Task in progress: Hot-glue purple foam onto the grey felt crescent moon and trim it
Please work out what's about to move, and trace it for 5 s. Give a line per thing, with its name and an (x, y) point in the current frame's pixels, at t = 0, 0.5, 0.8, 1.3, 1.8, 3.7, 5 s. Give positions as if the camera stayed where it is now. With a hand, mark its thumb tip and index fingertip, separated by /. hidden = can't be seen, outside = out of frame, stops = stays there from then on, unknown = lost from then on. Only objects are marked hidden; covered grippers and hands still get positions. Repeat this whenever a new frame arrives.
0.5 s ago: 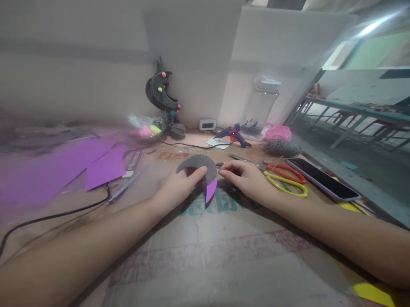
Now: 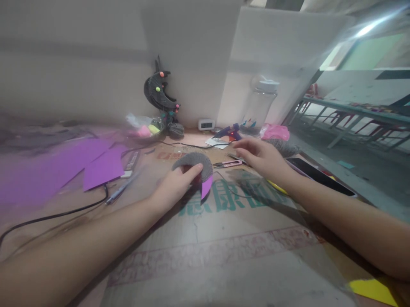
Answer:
grey yarn-wrapped crescent with purple tip: (202, 161) (202, 161) (203, 162) (203, 162) (205, 163) (203, 162) (212, 160)
right hand: (235, 152)/(231, 151) (222, 169)/(219, 163) (215, 181)/(211, 166) (218, 179)/(219, 182) (217, 174)/(221, 180) (228, 165)/(225, 165) (221, 170)/(224, 177)

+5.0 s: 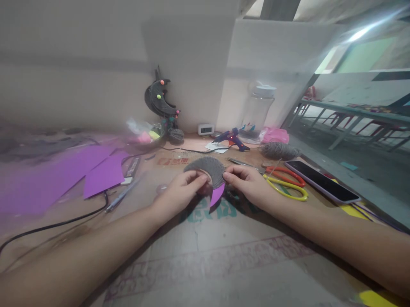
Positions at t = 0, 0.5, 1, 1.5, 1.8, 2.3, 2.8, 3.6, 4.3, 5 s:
grey yarn-wrapped crescent with purple tip: (212, 165) (213, 166) (213, 165) (214, 165) (214, 165) (213, 164) (207, 167) (202, 165) stops
right hand: (221, 175)/(225, 182) (222, 175)/(224, 182) (223, 174)/(226, 182) (223, 173)/(225, 181) (223, 173)/(226, 181) (222, 172)/(225, 180) (218, 175)/(221, 186) (223, 176)/(221, 175) (214, 188)/(217, 190) (228, 160)/(228, 165)

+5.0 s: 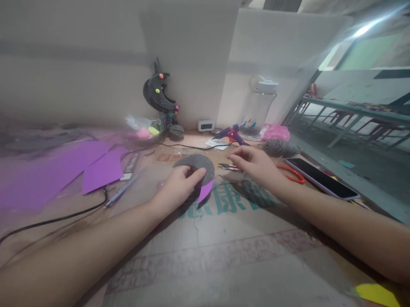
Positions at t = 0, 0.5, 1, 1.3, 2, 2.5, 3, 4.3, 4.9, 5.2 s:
small thread snips: (231, 167) (229, 166) (221, 183) (219, 184) (219, 183) (226, 164) stops
right hand: (228, 157)/(228, 162) (231, 167)/(224, 167) (227, 185)/(217, 177) (224, 187)/(215, 181) (228, 183)/(216, 177) (232, 166)/(225, 159) (223, 180)/(224, 181) (224, 174)/(221, 170) (215, 181)/(218, 187) (215, 180)/(219, 187)

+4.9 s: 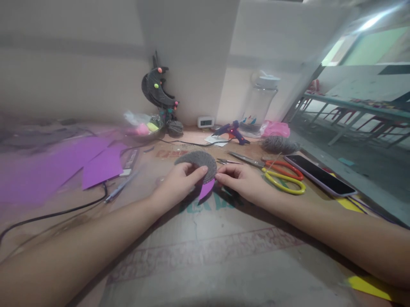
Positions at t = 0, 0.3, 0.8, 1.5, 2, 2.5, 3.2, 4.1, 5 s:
grey yarn-wrapped crescent with purple tip: (206, 159) (207, 160) (212, 158) (214, 157) (215, 155) (214, 157) (214, 155) (205, 158) (208, 159)
left hand: (209, 167)/(202, 179) (210, 168)/(202, 179) (211, 167)/(206, 182) (207, 173)/(208, 176) (210, 175)/(204, 173) (212, 173)/(209, 181) (202, 162)/(204, 174) (209, 164)/(201, 176) (210, 167)/(203, 176)
right hand: (214, 177)/(217, 183) (214, 176)/(218, 183) (217, 170)/(222, 179) (221, 169)/(224, 177) (222, 168)/(226, 176) (222, 169)/(225, 177) (222, 167)/(225, 175) (218, 174)/(216, 176) (217, 173)/(217, 177)

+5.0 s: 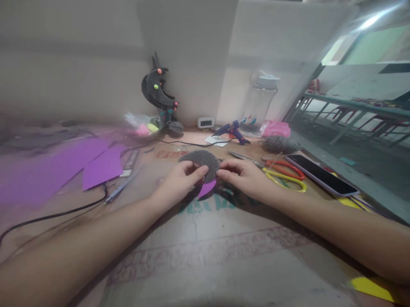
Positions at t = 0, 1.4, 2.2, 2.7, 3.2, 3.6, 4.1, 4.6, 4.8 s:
small thread snips: hidden hidden hidden hidden hidden hidden (228, 163) (228, 161) (233, 156)
left hand: (209, 167)/(203, 176) (214, 178)/(210, 186) (212, 170)/(207, 186) (212, 176)/(208, 173) (214, 175)/(210, 185) (212, 168)/(208, 185) (206, 165)/(202, 177) stops
right hand: (217, 173)/(217, 177) (221, 169)/(226, 177) (221, 169)/(226, 177) (222, 167)/(226, 174) (223, 167)/(226, 174) (221, 169)/(226, 177) (229, 162)/(227, 162) (235, 160)/(228, 158) (235, 161)/(224, 154)

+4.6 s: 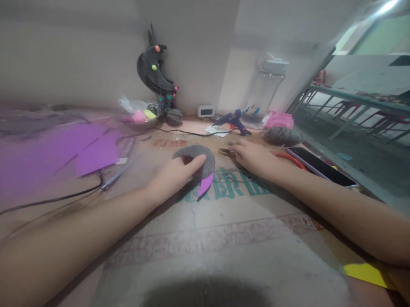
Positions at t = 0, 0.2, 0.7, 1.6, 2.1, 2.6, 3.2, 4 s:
small thread snips: (228, 152) (235, 145) (214, 176) (218, 170) (215, 175) (214, 177) (235, 145) (235, 149)
left hand: (206, 155)/(205, 163) (204, 154)/(203, 165) (203, 155)/(201, 169) (205, 154)/(200, 171) (206, 159)/(201, 173) (208, 160)/(202, 173) (207, 154)/(202, 168) (207, 153)/(201, 167)
right hand: (236, 150)/(228, 149) (236, 151)/(225, 143) (220, 177)/(215, 169) (223, 174)/(217, 164) (219, 178)/(217, 172) (223, 179)/(218, 178) (235, 146)/(229, 139) (217, 169)/(217, 173)

